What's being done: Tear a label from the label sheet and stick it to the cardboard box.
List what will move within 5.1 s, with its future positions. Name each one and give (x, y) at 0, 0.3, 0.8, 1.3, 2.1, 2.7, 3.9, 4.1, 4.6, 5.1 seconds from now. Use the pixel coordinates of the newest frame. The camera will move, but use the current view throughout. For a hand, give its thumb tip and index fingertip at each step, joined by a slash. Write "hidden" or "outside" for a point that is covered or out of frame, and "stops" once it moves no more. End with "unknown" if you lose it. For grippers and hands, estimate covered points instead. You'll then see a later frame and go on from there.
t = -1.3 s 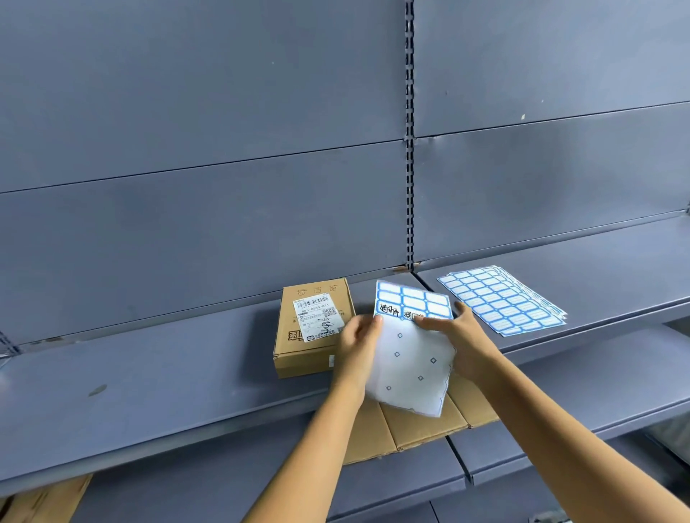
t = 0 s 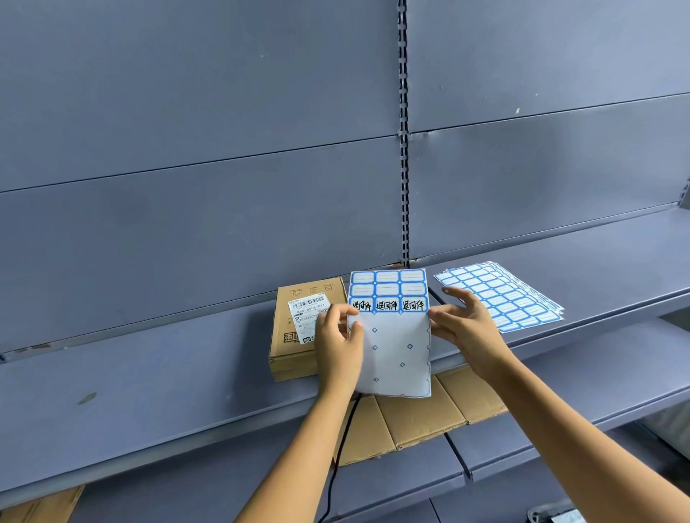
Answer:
partly used label sheet: (389, 333) (407, 357) (407, 358) (411, 351) (414, 356) (412, 343) (495, 318) (505, 318) stops
small blue-edged handwritten label: (414, 305) (400, 311) (398, 317) (402, 318) (409, 318) (406, 309) (436, 294) (416, 307) (362, 310) (345, 327)
left hand: (356, 322)/(360, 315) (409, 308)/(404, 299) (406, 314)/(403, 314) (406, 313)/(399, 317) (406, 316)/(412, 319) (398, 313)/(402, 318) (431, 297)/(432, 300) (423, 296)/(421, 302) (333, 335)/(330, 329) (291, 353)/(279, 344)
right hand: (429, 312)/(438, 288) (415, 311)/(425, 286) (414, 313)/(422, 287) (412, 314)/(424, 285) (424, 318)/(438, 299) (434, 315)/(449, 304) (467, 278)/(479, 271) (420, 277)/(438, 271) (371, 310)/(389, 300) (352, 326)/(364, 317)

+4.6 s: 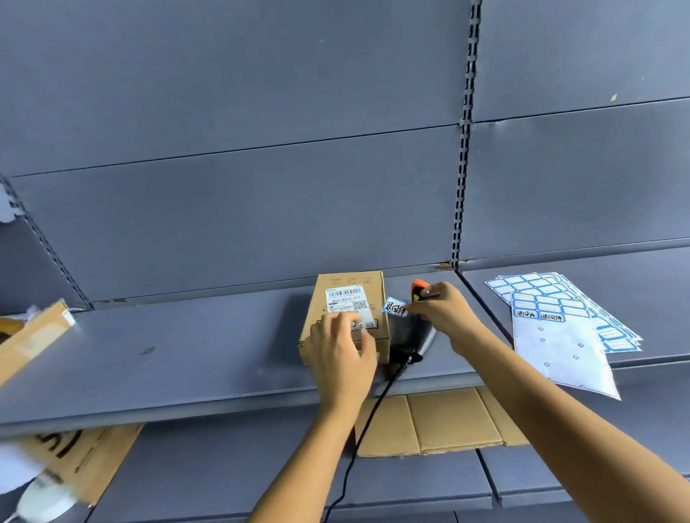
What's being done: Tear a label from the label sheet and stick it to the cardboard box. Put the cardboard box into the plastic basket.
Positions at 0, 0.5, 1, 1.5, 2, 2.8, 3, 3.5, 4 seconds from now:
small blue-edged handwritten label: (396, 308) (377, 323) (378, 320) (397, 330) outside outside outside outside outside
small cardboard box with shipping label: (346, 314) (348, 316) (348, 316) (359, 296) (546, 442) outside outside outside outside
left hand: (361, 330)/(359, 323) (321, 340)/(310, 330) (325, 337)/(313, 329) (328, 352)/(304, 331) (465, 519)/(453, 466) outside outside outside outside
right hand: (405, 309)/(425, 301) (385, 322)/(397, 315) (371, 324)/(397, 305) (388, 356)/(421, 301) outside unknown

